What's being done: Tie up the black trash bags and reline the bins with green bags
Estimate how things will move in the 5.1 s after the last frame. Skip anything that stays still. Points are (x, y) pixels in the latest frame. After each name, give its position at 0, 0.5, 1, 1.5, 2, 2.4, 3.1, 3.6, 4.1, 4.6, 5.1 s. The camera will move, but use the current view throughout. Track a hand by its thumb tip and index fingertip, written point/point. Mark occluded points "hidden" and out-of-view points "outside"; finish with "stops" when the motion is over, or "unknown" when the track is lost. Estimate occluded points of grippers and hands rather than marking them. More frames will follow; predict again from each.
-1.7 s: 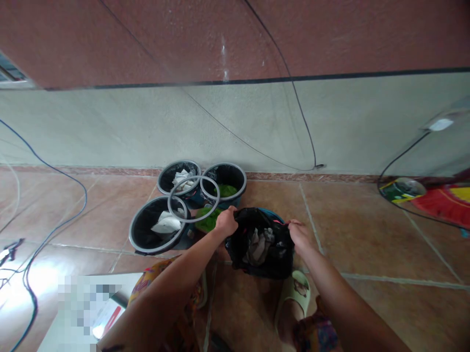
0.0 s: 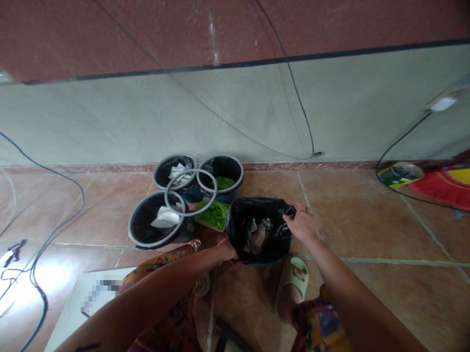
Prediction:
black trash bag with red drawstring: (259, 231) (259, 228) (258, 228) (257, 229) (260, 228) (259, 232) (260, 232) (263, 242) (261, 238) (261, 236) (260, 240)
left hand: (241, 262)/(243, 261) (237, 263)/(234, 265) unknown
right hand: (286, 215)/(296, 204) (282, 209)/(295, 202) (278, 206)/(277, 207) (272, 204)/(272, 206) (274, 202)/(274, 204) (279, 194)/(279, 195) (290, 189)/(290, 192) (265, 210)/(261, 213) (267, 209)/(259, 205) (266, 208)/(267, 209) (260, 208)/(256, 214)

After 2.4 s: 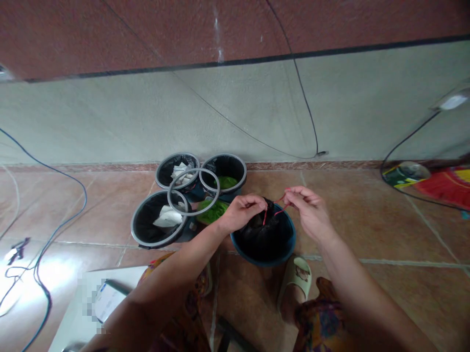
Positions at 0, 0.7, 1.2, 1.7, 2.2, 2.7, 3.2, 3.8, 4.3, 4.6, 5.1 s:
black trash bag with red drawstring: (264, 233) (267, 233) (269, 243) (267, 238) (267, 236) (266, 240) (265, 239) (264, 232) (265, 238) stops
left hand: (267, 207)/(266, 213) (269, 195)/(271, 190) (280, 223)/(282, 213) (274, 204)/(267, 218) (268, 201)/(266, 216) (262, 213)/(269, 214) (265, 208)/(270, 208) (258, 202)/(258, 209) (272, 220)/(271, 219) (268, 213)/(269, 216) (265, 210)/(262, 210)
right hand: (285, 194)/(285, 195) (297, 189)/(296, 192) (272, 211)/(268, 213) (272, 209)/(264, 205) (272, 208)/(273, 209) (266, 208)/(261, 214) (262, 208)/(261, 215) (289, 200)/(282, 204) (272, 203)/(264, 205) (268, 206)/(264, 195) (267, 212)/(264, 217)

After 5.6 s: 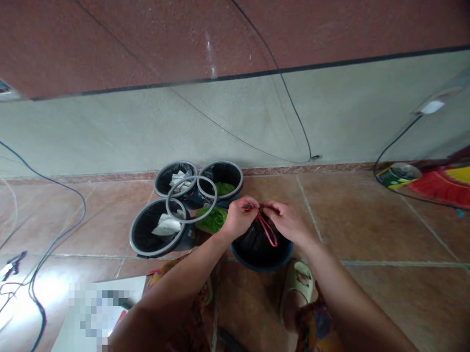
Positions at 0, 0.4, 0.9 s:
left hand: (255, 212)/(259, 211) (261, 209)/(261, 209) (259, 201)/(254, 208)
right hand: (264, 209)/(257, 210) (262, 209)/(259, 214) (271, 209)/(267, 214)

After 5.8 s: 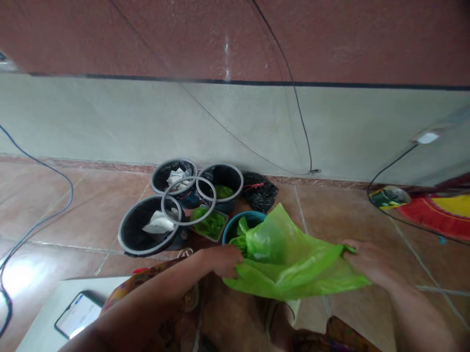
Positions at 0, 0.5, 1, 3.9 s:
green trash bag: (290, 259) (292, 258) (280, 241) (181, 179)
left hand: (237, 285)/(237, 282) (250, 309)/(252, 305) (233, 220)/(236, 224) (170, 176)/(176, 177)

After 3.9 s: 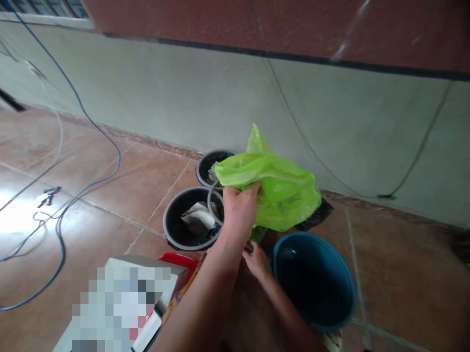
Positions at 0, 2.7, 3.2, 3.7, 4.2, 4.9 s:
green trash bag: (273, 186) (306, 277) (321, 300) (315, 288) (319, 287) (316, 281)
left hand: (260, 178)/(263, 180) (276, 279)/(275, 281) (300, 258)/(293, 243) (311, 250)/(312, 251) (279, 246)/(280, 235) (317, 241)/(312, 249)
right hand: (244, 249)/(246, 243) (355, 286)/(353, 270) unknown

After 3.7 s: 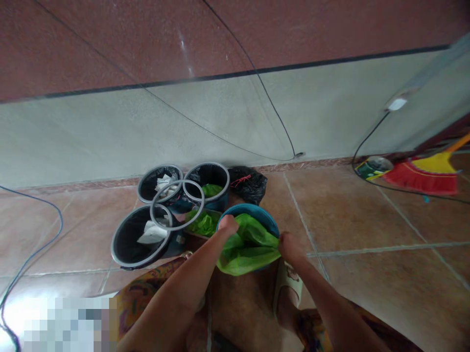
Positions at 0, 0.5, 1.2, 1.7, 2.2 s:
left hand: (237, 219)/(238, 219) (214, 227)/(215, 218) (238, 210)/(238, 217) (222, 209)/(225, 207) (228, 209)/(233, 208)
right hand: (284, 242)/(280, 242) (287, 250)/(285, 242) (275, 236)/(270, 236) (292, 234)/(288, 232) (261, 224)/(261, 220)

